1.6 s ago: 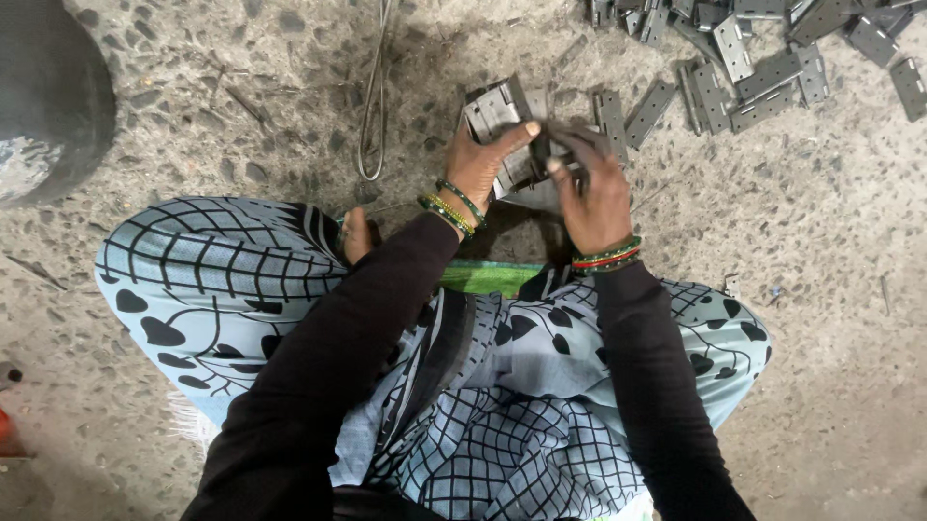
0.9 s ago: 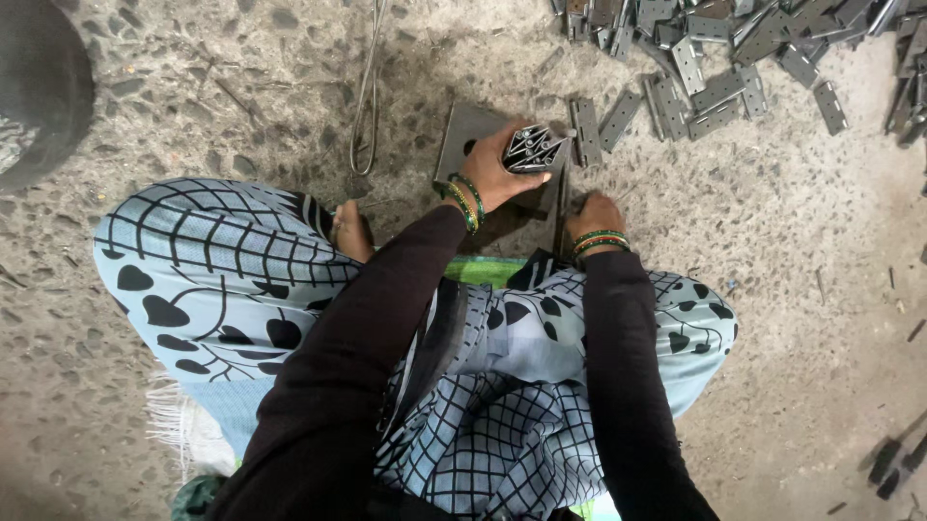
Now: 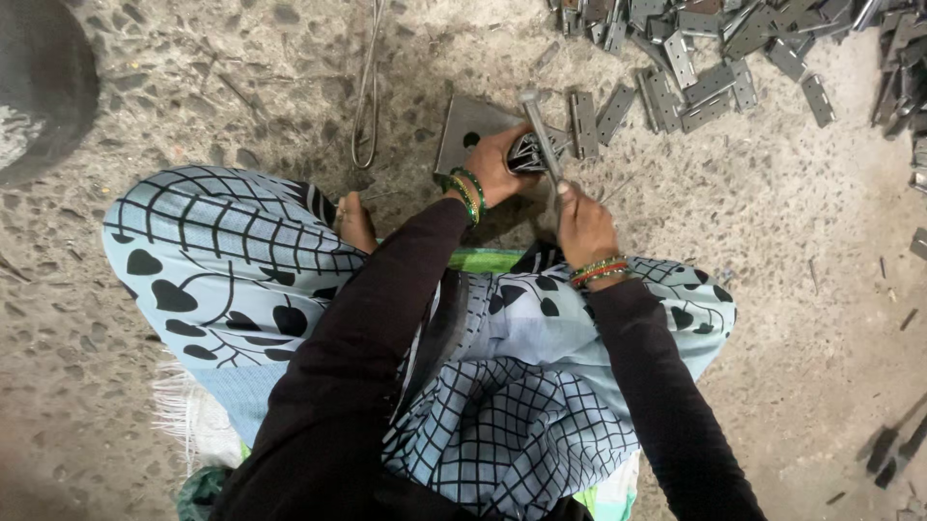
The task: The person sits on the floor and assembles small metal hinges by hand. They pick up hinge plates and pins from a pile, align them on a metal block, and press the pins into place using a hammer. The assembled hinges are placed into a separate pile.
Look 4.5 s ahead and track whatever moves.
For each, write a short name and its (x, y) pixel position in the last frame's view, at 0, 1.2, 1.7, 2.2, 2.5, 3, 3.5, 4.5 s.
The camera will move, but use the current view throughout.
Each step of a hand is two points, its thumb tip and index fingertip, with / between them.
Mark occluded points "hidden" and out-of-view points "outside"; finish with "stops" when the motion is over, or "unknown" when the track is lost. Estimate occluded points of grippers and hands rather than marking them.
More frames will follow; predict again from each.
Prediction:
stack of metal hinges: (529, 153) (515, 132) outside hidden hidden hidden hidden hidden
metal rod hammer: (545, 145) (575, 147) (556, 201) (556, 201) (556, 201) hidden hidden (552, 149)
single dark metal hinge: (584, 124) (584, 124) (584, 124) (584, 124) (572, 160) (500, 140) (506, 146) (516, 103)
left hand: (538, 179)/(538, 130) (534, 150)/(522, 122) outside unknown
right hand: (573, 177)/(568, 188) (583, 181)/(585, 198) (570, 163)/(607, 147) (567, 164)/(608, 159) (569, 168)/(594, 169) (503, 172)/(519, 159) (515, 166)/(522, 158) (546, 178)/(566, 183)

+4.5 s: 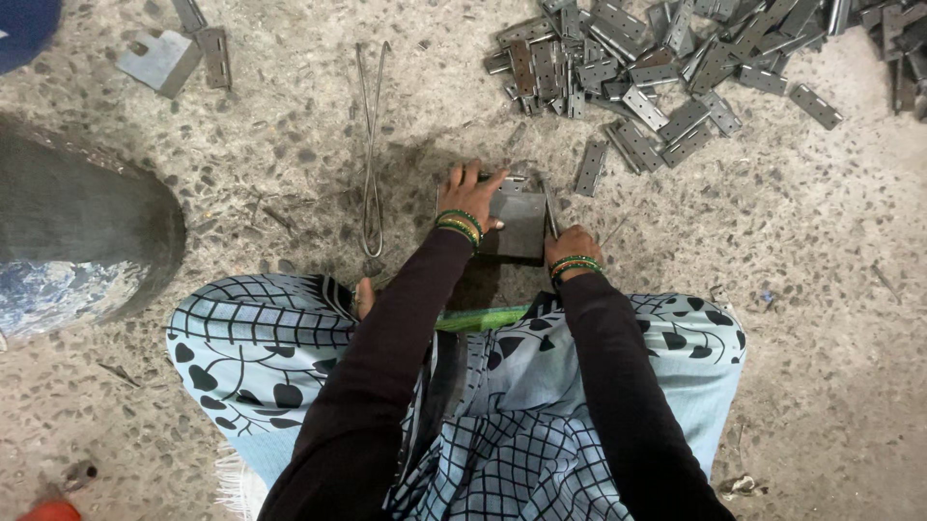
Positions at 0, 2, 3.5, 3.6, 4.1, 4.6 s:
metal rod hammer: (550, 211) (509, 213) (559, 177) (569, 202) (554, 192) (554, 192)
single dark metal hinge: (505, 182) (492, 185) (494, 205) (497, 198) (508, 234) (531, 205)
left hand: (496, 223)/(502, 170) (485, 225)/(483, 181) (487, 216)/(468, 213) (487, 204)/(466, 204) (507, 214)/(483, 211) (484, 275)/(489, 210)
right hand: (551, 236)/(572, 237) (512, 242)/(511, 259) (577, 215)/(587, 222) (575, 227)/(589, 235) (514, 254)/(528, 220) (542, 227)/(548, 233)

